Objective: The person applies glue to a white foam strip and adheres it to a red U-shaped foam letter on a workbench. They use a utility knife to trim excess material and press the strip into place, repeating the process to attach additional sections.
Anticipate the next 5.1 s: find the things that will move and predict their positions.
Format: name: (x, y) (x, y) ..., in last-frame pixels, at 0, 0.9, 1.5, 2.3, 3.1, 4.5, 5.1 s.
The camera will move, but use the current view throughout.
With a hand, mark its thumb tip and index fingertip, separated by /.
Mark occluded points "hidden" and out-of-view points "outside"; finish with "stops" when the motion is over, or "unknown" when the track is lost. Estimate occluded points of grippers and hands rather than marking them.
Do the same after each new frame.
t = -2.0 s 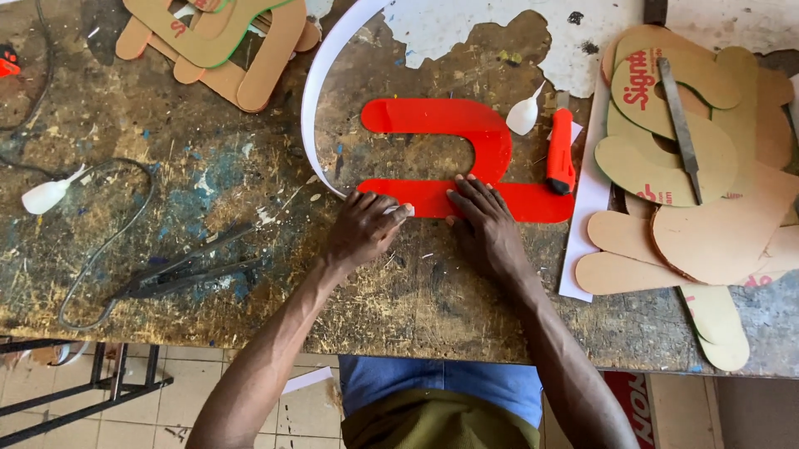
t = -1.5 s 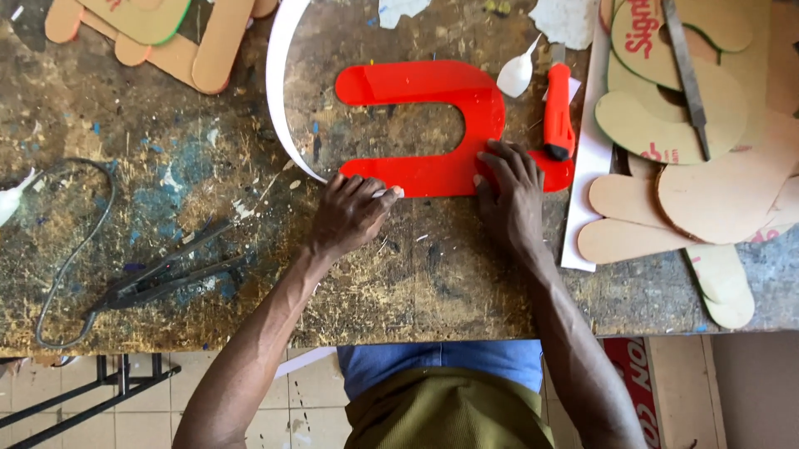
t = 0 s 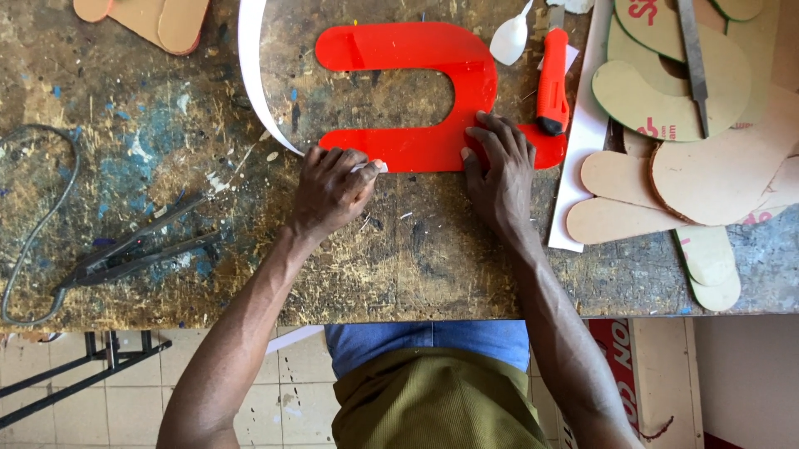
long curved white foam strip: (251, 56) outside outside (250, 77) (247, 89) (249, 75) (248, 68)
small white glue bottle: (509, 39) (507, 39) (469, 95) (450, 106) (438, 125) (428, 125) (493, 89)
left hand: (368, 172)/(376, 169) (366, 171)/(371, 173) (366, 171)/(372, 173) (377, 177)/(375, 170) (377, 206)/(381, 200) (364, 195)/(381, 191) (374, 193)/(374, 192)
right hand: (466, 148)/(469, 134) (492, 50)/outside (458, 105)/(475, 84) (449, 92)/(445, 111) (424, 136)/(433, 133) (413, 143)/(420, 131) (487, 95)/(497, 93)

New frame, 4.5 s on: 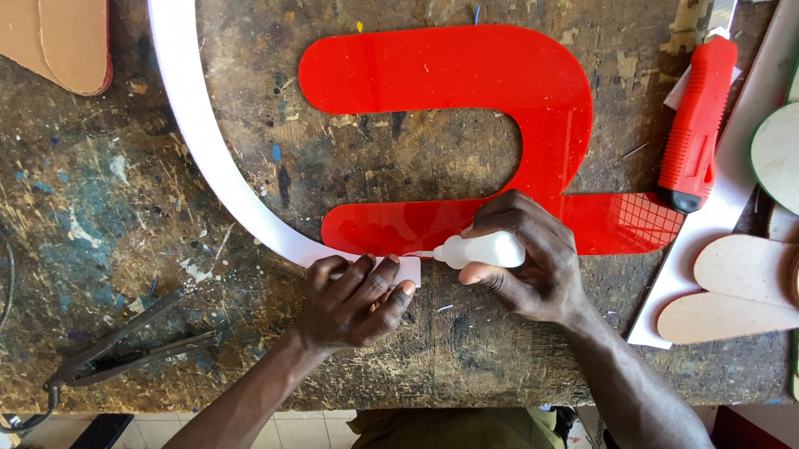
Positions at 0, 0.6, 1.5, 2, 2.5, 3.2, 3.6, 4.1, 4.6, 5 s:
red h-shaped letter: (506, 202) (506, 202) (506, 202) (506, 202) (506, 202) (513, 210) (519, 209) (546, 191) (546, 182) (545, 200)
long curved white foam strip: (200, 137) (195, 122) outside outside outside outside (149, 4) outside outside (167, 16)
small white glue bottle: (484, 251) (600, 206) (647, 129) (671, 107) stops
left hand: (385, 283)/(409, 291) (396, 266)/(398, 276) (388, 249)/(397, 260) (394, 252)/(398, 263) (393, 251)/(405, 263) (397, 257)/(409, 269) (402, 252)/(415, 262) (424, 233)/(440, 239) (424, 225)/(430, 231) (387, 223)/(402, 230)
right hand: (460, 273)/(467, 234) (581, 201)/(589, 168) (609, 100)/(665, 62) (597, 119)/(724, 41) (516, 228)/(526, 210) (473, 253)/(479, 236) (494, 258)/(488, 234) (527, 231)/(516, 219) (451, 242)/(442, 230) (451, 253)/(445, 257)

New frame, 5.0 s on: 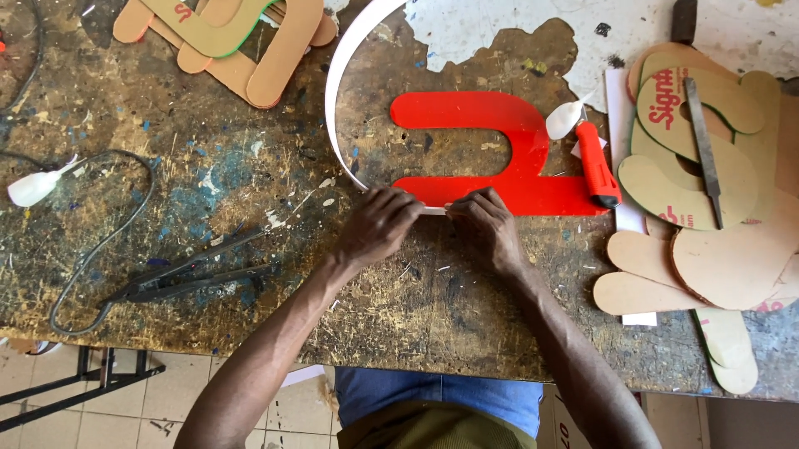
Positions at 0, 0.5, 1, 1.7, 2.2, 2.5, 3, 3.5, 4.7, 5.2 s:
long curved white foam strip: (337, 67) (340, 69) (352, 58) (362, 50) (344, 62) (334, 80) (329, 110) (333, 102) (318, 154) (319, 159)
small white glue bottle: (564, 118) (564, 118) (564, 118) (564, 118) (564, 118) (559, 117) (491, 163) (512, 182) (459, 211) (456, 213)
left hand: (410, 211)/(421, 209) (406, 215)/(403, 219) (407, 210)/(407, 216) (402, 210)/(400, 214) (404, 209)/(400, 221) (407, 212)/(404, 213) (406, 210)/(401, 220) (403, 212)/(401, 224) (411, 236)/(409, 234) (413, 237)/(410, 236)
right hand: (453, 214)/(449, 215) (452, 211)/(449, 214) (453, 213)/(450, 213) (466, 206)/(463, 199) (542, 154)/(563, 140) (548, 117)/(570, 103) (488, 164)/(495, 147) (499, 173)/(505, 164) (452, 215)/(457, 201) (447, 219)/(453, 202)

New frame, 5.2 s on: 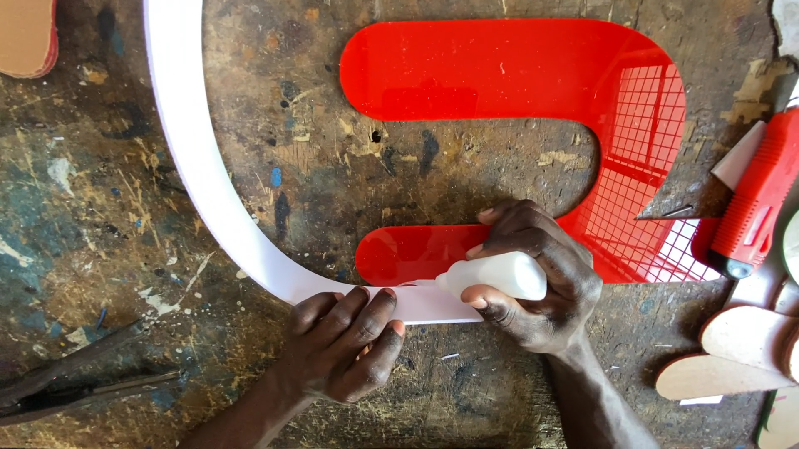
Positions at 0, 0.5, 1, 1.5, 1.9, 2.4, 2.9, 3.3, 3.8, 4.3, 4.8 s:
long curved white foam strip: (202, 175) (197, 167) (202, 171) (203, 173) (205, 175) (208, 168) (218, 162) (219, 156) (218, 149) (218, 98) (266, 2)
small white glue bottle: (498, 277) (515, 279) (528, 279) (543, 275) (568, 262) (568, 222) (547, 204) (530, 203) (516, 206) (499, 200) (520, 174)
left hand: (400, 331)/(392, 330) (402, 333)/(394, 329) (399, 329)/(391, 327) (397, 326)/(391, 329) (398, 328)/(391, 326) (400, 318)/(386, 330) (401, 307)/(389, 319) (402, 307)/(389, 320) (394, 310)/(393, 319) (388, 298)/(384, 321) (392, 298)/(387, 303)
right hand: (469, 294)/(478, 256) (481, 292)/(490, 256) (496, 283)/(505, 255) (516, 275)/(521, 255) (567, 268)/(562, 239) (572, 246)/(597, 206) (525, 223)/(552, 190) (504, 222)/(533, 195) (483, 220)/(510, 182) (468, 218)/(500, 174) (494, 193)/(526, 148)

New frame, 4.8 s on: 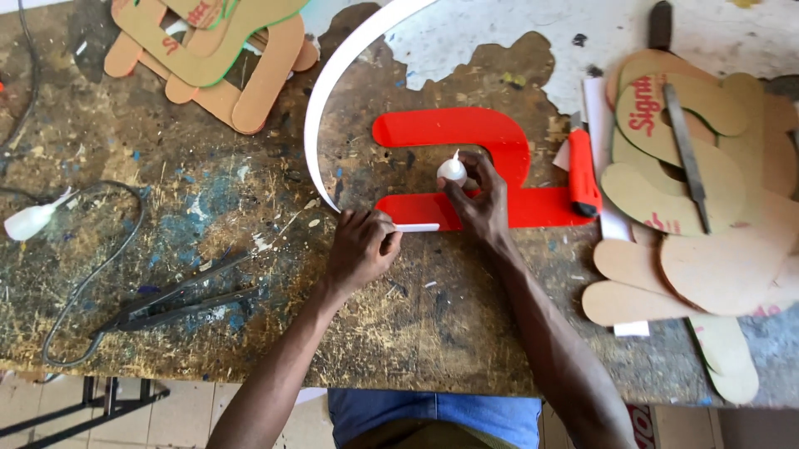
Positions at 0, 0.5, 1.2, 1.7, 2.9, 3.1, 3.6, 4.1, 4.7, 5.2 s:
red h-shaped letter: (492, 192) (492, 192) (492, 192) (492, 192) (492, 192) (492, 192) (496, 182) (493, 187) (483, 175) (489, 173)
long curved white foam strip: (325, 82) (340, 69) (340, 61) (340, 65) (327, 59) (326, 70) (329, 76) (338, 99) (332, 110) (339, 96)
small white glue bottle: (452, 171) (499, 198) (497, 195) (498, 192) (551, 133) (544, 136) stops
left hand: (393, 230)/(391, 232) (396, 226)/(395, 224) (396, 225)/(394, 222) (396, 226)/(394, 222) (397, 215)/(395, 210) (397, 214)/(394, 210) (397, 217)/(396, 215) (404, 242)/(407, 242) (407, 242)/(409, 246) (415, 239)/(418, 241)
right hand: (440, 180)/(455, 158) (491, 191)/(508, 173) (492, 190)/(510, 172) (491, 189)/(509, 172) (552, 143)/(592, 114) (567, 153)/(583, 133) (497, 184)/(500, 177) (491, 194)/(494, 186) (477, 172)/(477, 163) (488, 190)/(482, 184)

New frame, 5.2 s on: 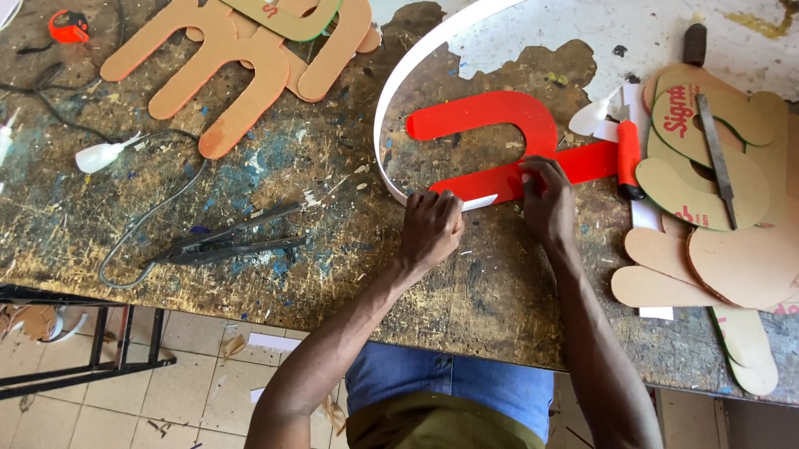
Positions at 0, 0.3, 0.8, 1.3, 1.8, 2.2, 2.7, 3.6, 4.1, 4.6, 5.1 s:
red h-shaped letter: (526, 162) (524, 162) (523, 160) (523, 159) (519, 158) (522, 157) (510, 158) (500, 155) (500, 152) (497, 149) (517, 162)
long curved white foam strip: (402, 70) (402, 70) (398, 73) (418, 51) (427, 41) (415, 48) (414, 50) (411, 60) (404, 62) (406, 53) (422, 36)
small white glue bottle: (589, 117) (589, 117) (589, 117) (589, 117) (589, 117) (589, 117) (589, 117) (589, 117) (589, 117) (589, 117) (591, 86)
left hand: (452, 213)/(456, 213) (452, 214)/(456, 215) (452, 213)/(456, 213) (453, 211)/(458, 209) (451, 212)/(459, 205) (451, 208)/(460, 202) (442, 216)/(452, 210) (438, 219)/(447, 215) (437, 211)/(444, 207) (428, 206)/(432, 200) (434, 212)/(437, 207)
right hand: (527, 173)/(522, 166) (510, 189)/(528, 171) (515, 195)/(535, 173) (514, 195)/(533, 173) (506, 195)/(519, 174) (508, 192)/(519, 175) (503, 195)/(513, 176) (497, 196)/(504, 176) (496, 188)/(503, 169) (491, 197)/(495, 168) (564, 106)/(590, 81)

